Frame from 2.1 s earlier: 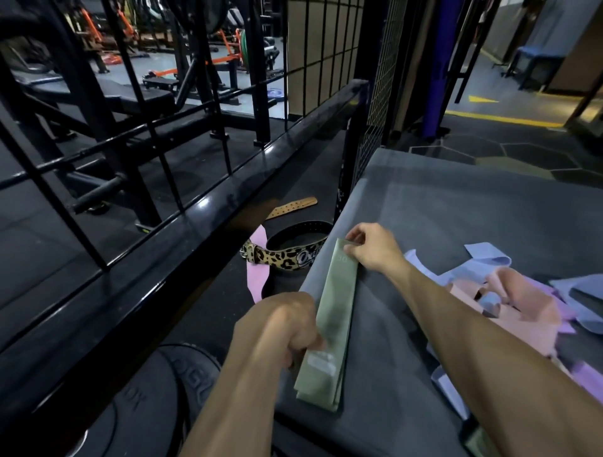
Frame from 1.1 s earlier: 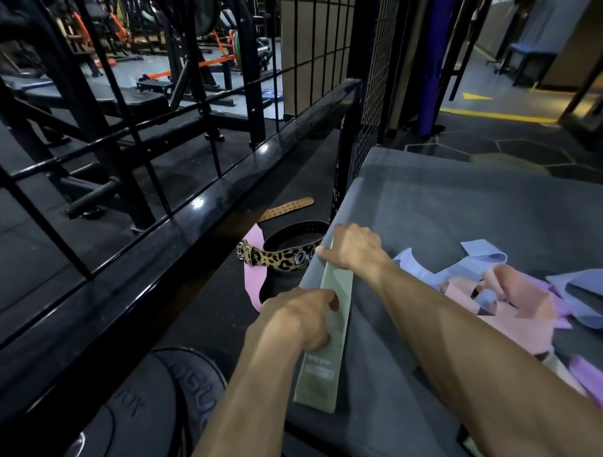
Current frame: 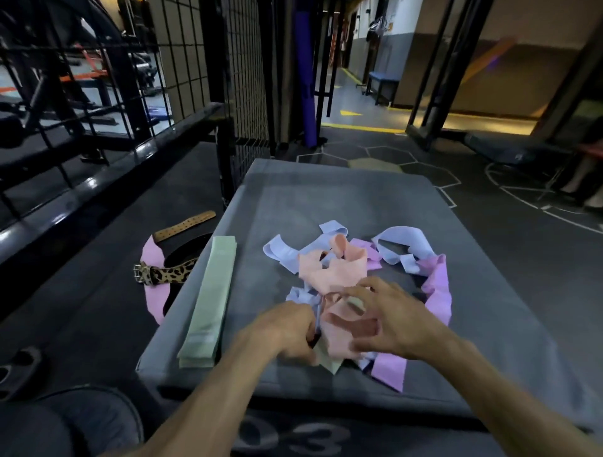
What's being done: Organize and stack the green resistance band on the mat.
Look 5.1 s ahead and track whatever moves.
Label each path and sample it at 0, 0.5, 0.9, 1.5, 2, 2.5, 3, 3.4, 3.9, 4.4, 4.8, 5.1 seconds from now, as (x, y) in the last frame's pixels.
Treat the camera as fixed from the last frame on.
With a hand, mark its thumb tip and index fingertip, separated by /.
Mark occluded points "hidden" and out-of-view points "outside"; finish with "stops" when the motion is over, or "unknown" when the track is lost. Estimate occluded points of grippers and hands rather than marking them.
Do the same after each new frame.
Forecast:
green resistance band: (329, 358) (344, 305) (348, 281) (358, 280) (314, 278) (282, 279) (251, 286) (234, 262) (218, 243) (204, 289) (204, 290) (207, 295)
tangled bunch of pink, purple and blue bands: (351, 297) (382, 304) (394, 305) (368, 299) stops
left hand: (313, 362)/(303, 350) (317, 317)/(307, 314) (322, 270)/(315, 266) (336, 256)/(342, 258) (272, 246)/(272, 222) (209, 237)/(204, 217) (250, 250)/(251, 227) (222, 228)/(227, 216) (213, 303)/(212, 311) (195, 320)/(187, 324) (198, 327)/(191, 330) (201, 333)/(190, 343)
right hand: (352, 346)/(340, 294) (413, 293)/(406, 293) (440, 281)/(439, 280) (361, 257)/(343, 252) (328, 291)/(323, 290) (337, 294)/(338, 297) (268, 268)/(263, 246) (243, 222)/(243, 222) (246, 180)/(246, 183) (223, 242)/(227, 242) (227, 239)/(230, 238) (231, 243)/(237, 243)

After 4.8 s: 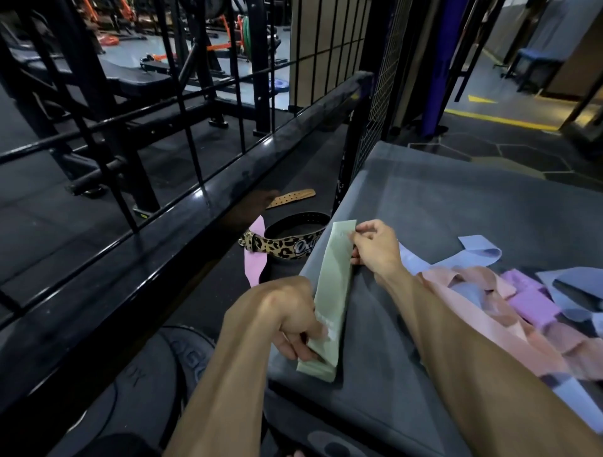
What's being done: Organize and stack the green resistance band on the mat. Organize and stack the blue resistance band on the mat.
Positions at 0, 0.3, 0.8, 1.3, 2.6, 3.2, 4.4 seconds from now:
green resistance band: (332, 290) (333, 296) (332, 297) (339, 296) (347, 316) stops
blue resistance band: hidden hidden hidden hidden hidden (557, 361) (537, 343)
tangled bunch of pink, purple and blue bands: (509, 316) (509, 316) (509, 316) (509, 316) outside outside outside
left hand: (323, 333)/(316, 334) (325, 341)/(310, 347) (331, 316)/(303, 316) (330, 297)/(325, 286) (571, 356)/(570, 351) (557, 328)/(580, 314) (496, 337)/(499, 304)
right hand: (353, 233)/(357, 232) (356, 238)/(363, 240) (353, 244)/(362, 243) (355, 277)/(350, 286) outside outside outside

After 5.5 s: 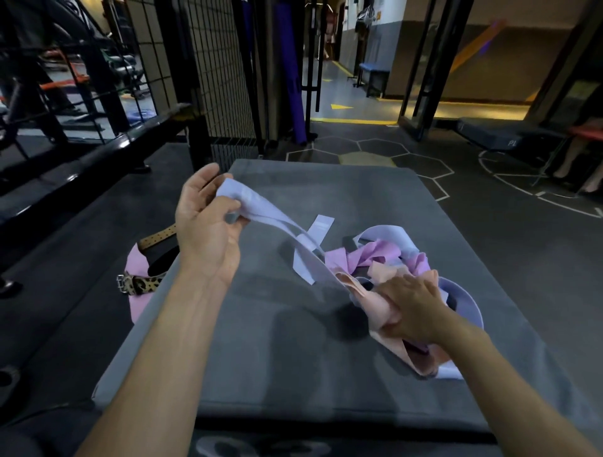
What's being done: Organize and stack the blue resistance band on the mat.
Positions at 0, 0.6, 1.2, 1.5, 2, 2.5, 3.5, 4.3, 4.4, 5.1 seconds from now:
blue resistance band: (278, 222) (244, 240) (224, 323) (227, 315) (223, 296) (212, 298) (209, 292) (194, 300) (197, 317) (197, 317)
blue resistance band: (310, 245) (310, 245) (310, 245) (310, 245) (310, 245) (310, 245) (310, 245) (310, 241) (310, 239) (290, 303)
left hand: (235, 207)/(220, 171) (237, 218)/(236, 181) (210, 239)/(221, 202) (227, 252)/(239, 219) (201, 253)/(205, 234) (142, 271)/(151, 254) (217, 360)/(218, 349) (231, 332)/(228, 323) (235, 327)/(229, 322) (285, 297)/(284, 281)
right hand: (377, 325)/(376, 300) (413, 301)/(405, 260) (284, 331)/(265, 350) (245, 318)/(255, 276) (253, 308)/(251, 303) (302, 305)/(303, 297) (255, 243)/(248, 242) (304, 267)/(313, 263) (296, 264)/(309, 265) (310, 362)/(296, 357)

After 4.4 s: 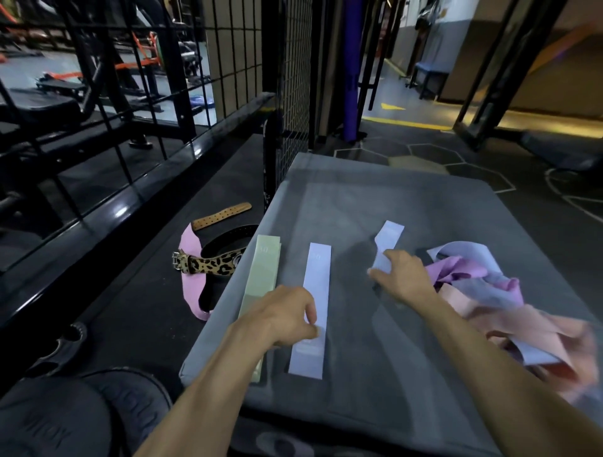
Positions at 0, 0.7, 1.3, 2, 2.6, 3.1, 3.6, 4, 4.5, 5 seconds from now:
blue resistance band: (385, 245) (374, 313) (369, 307) (347, 296) (352, 280) (357, 283) (365, 291) (389, 303) (396, 267) (350, 269)
left hand: (320, 328)/(313, 322) (375, 305)/(374, 288) (363, 308)/(376, 291) (314, 290)/(317, 306) (273, 293)/(277, 301) (281, 289)/(285, 281) (316, 243)/(319, 241) (378, 246)/(380, 239) (377, 299)/(372, 289) (316, 322)/(314, 330)
right hand: (374, 271)/(387, 273) (401, 380)/(386, 372) (402, 326)/(383, 301) (403, 298)/(396, 290) (409, 260)/(407, 256) (408, 278)/(399, 270) (425, 298)/(417, 297) (397, 273)/(379, 257) (406, 205)/(404, 205) (367, 204)/(370, 204)

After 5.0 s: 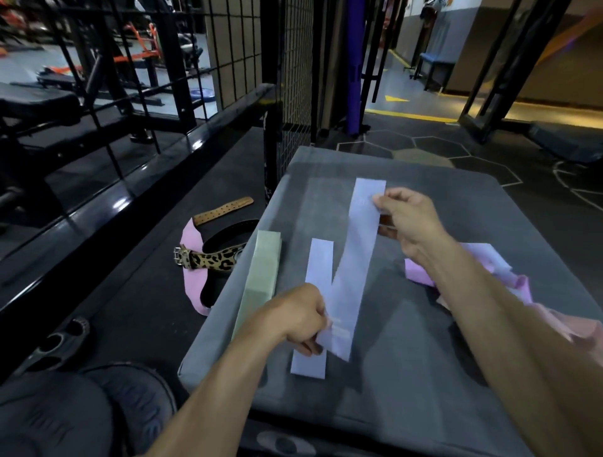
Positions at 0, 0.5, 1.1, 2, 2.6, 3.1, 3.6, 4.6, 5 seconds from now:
blue resistance band: (354, 269) (316, 302) (316, 303) (319, 299) (334, 273) stops
blue resistance band: (485, 254) (485, 254) (485, 254) (485, 254) (452, 246) (539, 180) (479, 301) (457, 337) (489, 283)
left hand: (318, 321)/(317, 330) (302, 338)/(296, 331) (298, 338)/(288, 349) (293, 330)/(299, 328) (346, 308)/(340, 306) (404, 273)/(406, 271) (470, 315)/(471, 296) (473, 269)/(472, 285) (474, 326)/(469, 295)
right hand: (372, 198)/(375, 199) (327, 247)/(332, 243) (332, 249)/(329, 244) (338, 234)/(336, 226) (466, 236)/(457, 240) outside (550, 225)/(531, 227) (478, 294)/(463, 285) (556, 224)/(528, 234)

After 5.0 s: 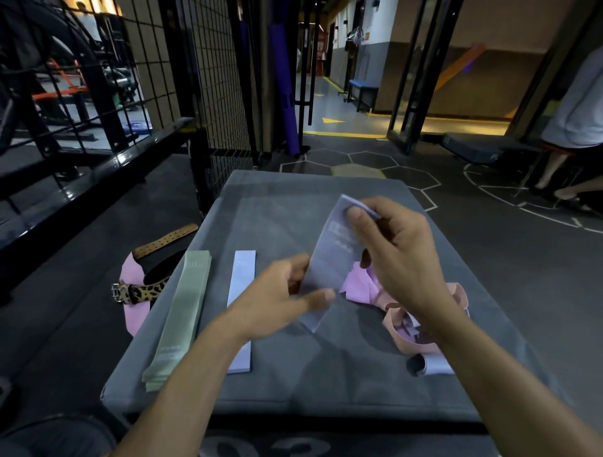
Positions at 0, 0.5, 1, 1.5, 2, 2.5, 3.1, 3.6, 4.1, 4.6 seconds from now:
blue resistance band: (333, 259) (343, 281) (307, 312) (316, 276) (268, 266) (232, 300) (235, 308) stops
left hand: (333, 294)/(335, 273) (287, 312)/(281, 308) (305, 262)/(302, 258) (313, 294)/(307, 273) (253, 336)/(237, 348) (219, 338)/(219, 332) (224, 347)/(213, 360) (218, 340)/(218, 325) (225, 323)/(217, 309) (223, 322)/(220, 310)
right hand: (356, 210)/(346, 220) (413, 237)/(402, 245) (367, 320)/(373, 330) (326, 225)/(326, 224) (294, 195)/(293, 199) (251, 245)/(251, 242) (251, 252)/(249, 249) (233, 251)/(244, 244) (243, 252)/(245, 254) (247, 253)/(244, 251)

